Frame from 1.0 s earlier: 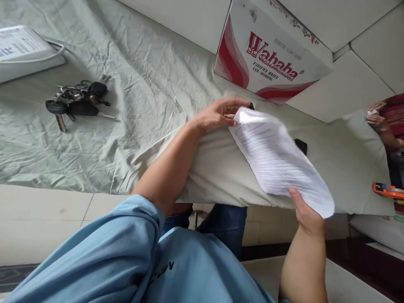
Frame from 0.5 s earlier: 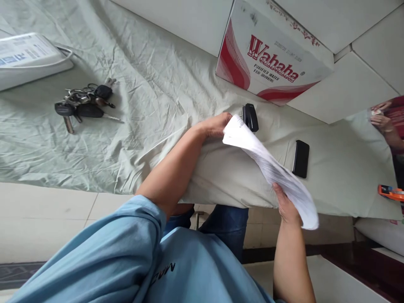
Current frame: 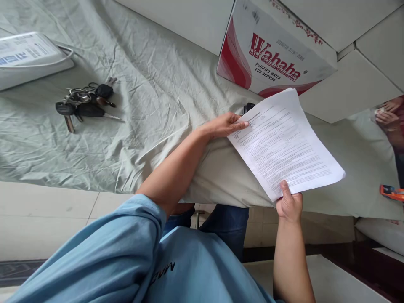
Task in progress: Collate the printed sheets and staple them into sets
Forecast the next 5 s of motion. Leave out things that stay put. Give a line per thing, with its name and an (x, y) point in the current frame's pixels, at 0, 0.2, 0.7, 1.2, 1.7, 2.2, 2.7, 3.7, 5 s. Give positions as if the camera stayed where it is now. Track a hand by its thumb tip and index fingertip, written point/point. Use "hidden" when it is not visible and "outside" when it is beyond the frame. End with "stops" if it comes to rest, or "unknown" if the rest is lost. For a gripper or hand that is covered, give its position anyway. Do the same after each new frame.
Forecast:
stack of white printed sheets: (284, 145) (275, 154) (257, 186) (261, 179) (262, 174) (262, 172) (253, 179) (253, 153) (249, 159)
black stapler: (249, 108) (249, 108) (249, 108) (249, 108) (253, 117) (253, 118) (253, 118) (252, 104) (252, 104)
left hand: (255, 127)/(238, 132) (258, 134)/(236, 136) (249, 159)/(241, 159) (241, 136)/(246, 130) (235, 131)/(246, 116) (235, 131)/(255, 128) (242, 130)/(257, 128) (238, 117)/(227, 140) (238, 122)/(234, 128)
right hand: (280, 179)/(284, 170) (283, 185)/(283, 177) (284, 172)/(281, 169) (279, 155)/(279, 161) (279, 150)/(279, 155) (279, 151)/(279, 155) (278, 164)/(275, 164) (275, 141)/(273, 141) (277, 140)/(277, 142)

